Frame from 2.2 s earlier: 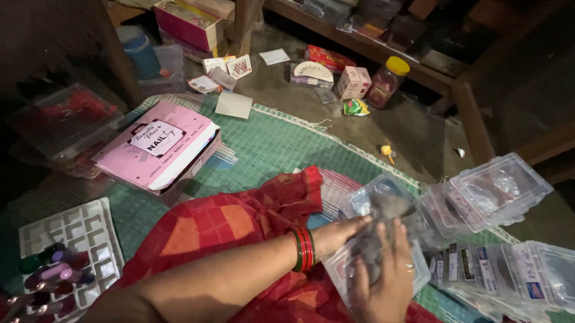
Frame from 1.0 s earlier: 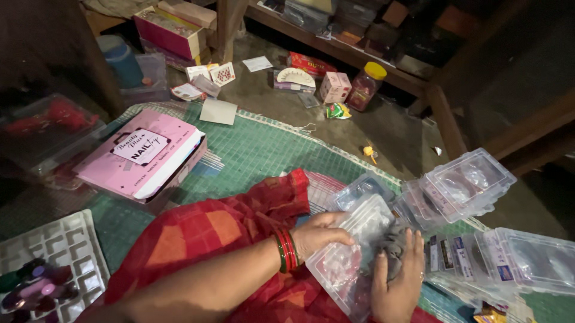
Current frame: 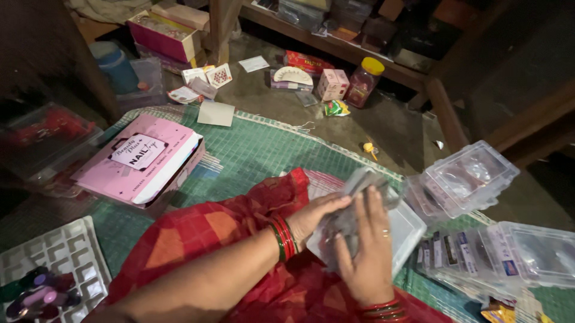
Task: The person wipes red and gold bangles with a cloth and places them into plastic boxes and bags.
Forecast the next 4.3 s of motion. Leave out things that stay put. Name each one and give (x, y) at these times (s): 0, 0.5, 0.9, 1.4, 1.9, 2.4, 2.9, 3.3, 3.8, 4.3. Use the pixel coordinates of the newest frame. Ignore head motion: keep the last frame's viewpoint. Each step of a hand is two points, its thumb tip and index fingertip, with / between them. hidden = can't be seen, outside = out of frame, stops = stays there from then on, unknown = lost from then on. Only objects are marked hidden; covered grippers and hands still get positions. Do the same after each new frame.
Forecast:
clear square plastic bangle box: (367, 229) (364, 245) (369, 248) (374, 244) (370, 249) (358, 248) (356, 214) (353, 208) (346, 195) (344, 192)
gray wiping cloth: (355, 214) (335, 239) (325, 255) (350, 232) (358, 229) (391, 249) (382, 253) (384, 255) (375, 246) (306, 234)
set of red and gold bangles: hidden hidden hidden hidden hidden hidden hidden (366, 232) (369, 216) (365, 212)
left hand: (345, 201)/(355, 202) (344, 198)/(356, 218) (344, 199)/(357, 218) (353, 216)/(366, 210) (358, 218)/(367, 216) (354, 216)/(363, 217) (329, 182)/(344, 187) (320, 176)/(334, 178) (303, 165)/(331, 170) (297, 163)/(319, 164)
right hand: (339, 235)/(360, 193) (318, 272)/(335, 229) (312, 297)/(321, 249) (327, 256)/(352, 215) (342, 251)/(366, 208) (373, 266)/(404, 233) (372, 268)/(400, 238) (368, 270)/(396, 251) (359, 263)/(382, 241) (294, 257)/(305, 225)

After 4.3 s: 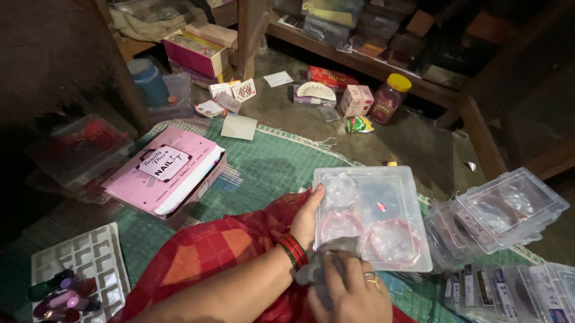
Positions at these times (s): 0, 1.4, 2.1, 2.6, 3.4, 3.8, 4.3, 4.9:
clear square plastic bangle box: (370, 218) (381, 240) (368, 263) (369, 247) (392, 237) (395, 240) (398, 239) (359, 210)
set of red and gold bangles: (393, 242) (391, 274) (365, 302) (374, 277) (382, 263) (384, 267) (377, 263) (339, 236)
left hand: (321, 185)/(344, 187) (359, 197)/(369, 202) (365, 215)/(362, 224) (359, 205)/(345, 194) (354, 256)/(373, 206) (354, 255)/(374, 208) (351, 231)/(364, 207) (308, 160)/(310, 162)
right hand: (315, 286)/(327, 253) (415, 273)/(406, 288) (424, 274)/(418, 284) (397, 280)/(407, 274) (405, 282)/(402, 282) (407, 288)/(405, 290) (411, 284)/(410, 272) (356, 272)/(374, 248)

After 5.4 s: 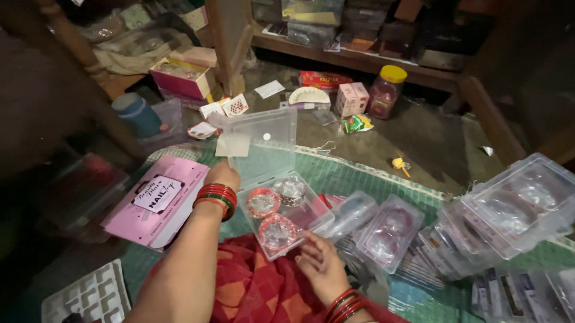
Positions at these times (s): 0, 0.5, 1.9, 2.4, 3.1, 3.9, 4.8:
clear square plastic bangle box: (283, 209) (293, 214) (302, 237) (281, 241) stops
set of red and gold bangles: (278, 232) (289, 239) hidden (285, 202) (371, 294) (390, 300) (381, 309)
small clear plastic bag: (278, 232) (289, 238) hidden (284, 211) (366, 299) (371, 304) (368, 311)
left hand: (231, 166)/(228, 164) (247, 193)/(243, 193) (302, 236)/(300, 224) (285, 188)/(286, 181) (344, 271)/(358, 251) (356, 256)/(354, 251) (365, 261)/(366, 254)
right hand: (299, 263)/(305, 236) (298, 281)/(311, 239) (359, 287)/(358, 269) (360, 283)/(355, 271) (371, 302)/(377, 272) (377, 314)/(394, 273) (401, 284)/(361, 279)

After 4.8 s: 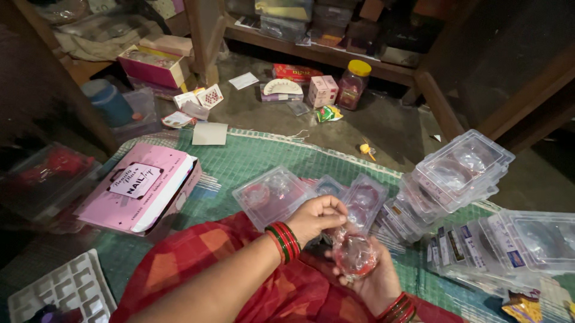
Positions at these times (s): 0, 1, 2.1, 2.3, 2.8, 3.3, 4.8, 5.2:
set of red and gold bangles: (357, 257) (357, 250) (340, 217) (324, 200) (320, 220) (353, 238) (355, 245) (356, 244)
small clear plastic bag: (350, 247) (357, 250) (345, 238) (333, 255) (339, 253) stops
left hand: (343, 220)/(344, 214) (344, 241)/(347, 227) (328, 208)/(329, 200) (322, 197)/(322, 189) (332, 202)/(331, 192) (350, 240)/(365, 218) (350, 229)/(353, 233) (352, 242)/(356, 242)
right hand: (372, 235)/(340, 235) (363, 246)/(356, 232) (366, 247)/(368, 250) (365, 253)/(366, 254) (341, 247)/(359, 225) (339, 255)/(359, 224) stops

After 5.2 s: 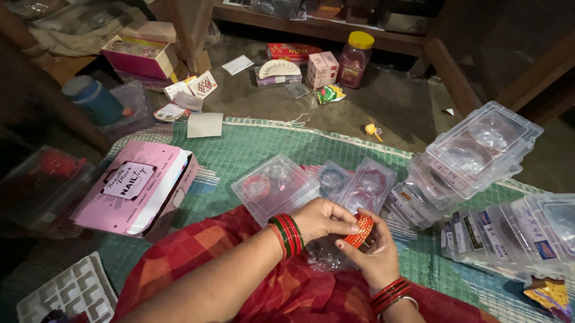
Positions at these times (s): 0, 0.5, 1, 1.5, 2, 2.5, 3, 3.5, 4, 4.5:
gray wiping cloth: (321, 249) (321, 249) (321, 249) (321, 249) (321, 249) (321, 249) (328, 228) (341, 225) (335, 239) (328, 253)
set of red and gold bangles: (358, 231) (365, 230) (363, 241) (393, 236) (461, 248) (404, 230) (378, 232) (374, 234) (375, 240) (349, 243)
small clear plastic bag: (327, 257) (327, 257) (327, 257) (327, 257) (392, 256) hidden hidden hidden hidden hidden
left hand: (353, 229)/(358, 228) (360, 233)/(364, 236) (340, 204)/(342, 174) (338, 205)/(336, 186) (352, 239)/(355, 223) outside (348, 254)/(344, 244) (336, 212)/(330, 207) (345, 263)/(354, 263) (330, 235)/(342, 227)
right hand: (340, 245)/(360, 211) (350, 242)/(361, 215) (383, 248)/(353, 221) (397, 250)/(389, 214) (467, 292)/(448, 205) (398, 231)/(412, 214) (373, 244)/(383, 212) (377, 242)/(375, 216) (357, 260)/(367, 218) (333, 267)/(349, 220)

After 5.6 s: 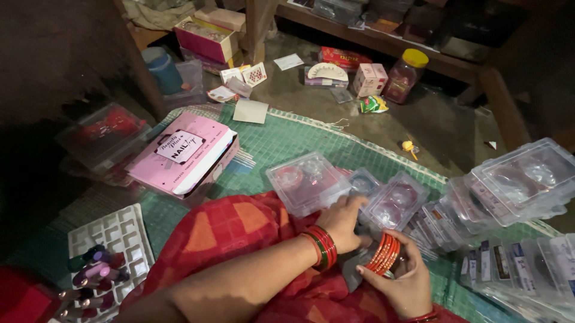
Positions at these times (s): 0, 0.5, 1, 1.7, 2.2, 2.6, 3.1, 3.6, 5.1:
gray wiping cloth: (358, 260) (360, 253) (355, 257) (358, 253) (378, 240) (368, 239) (371, 242) (364, 244) (373, 247)
left hand: (368, 242)/(364, 200) (373, 242)/(377, 186) (366, 252)/(367, 239) (364, 245)/(364, 237) (375, 235)/(375, 231) (362, 239)/(382, 231) (366, 245)/(384, 235) (370, 246)/(378, 242) (374, 243)/(384, 234)
right hand: (363, 272)/(385, 232) (368, 270)/(384, 233) (357, 270)/(387, 236) (349, 273)/(385, 227) (389, 253)/(375, 254) (381, 258)/(369, 257) (378, 261)/(367, 257) (373, 264)/(363, 258) (374, 258)/(362, 256)

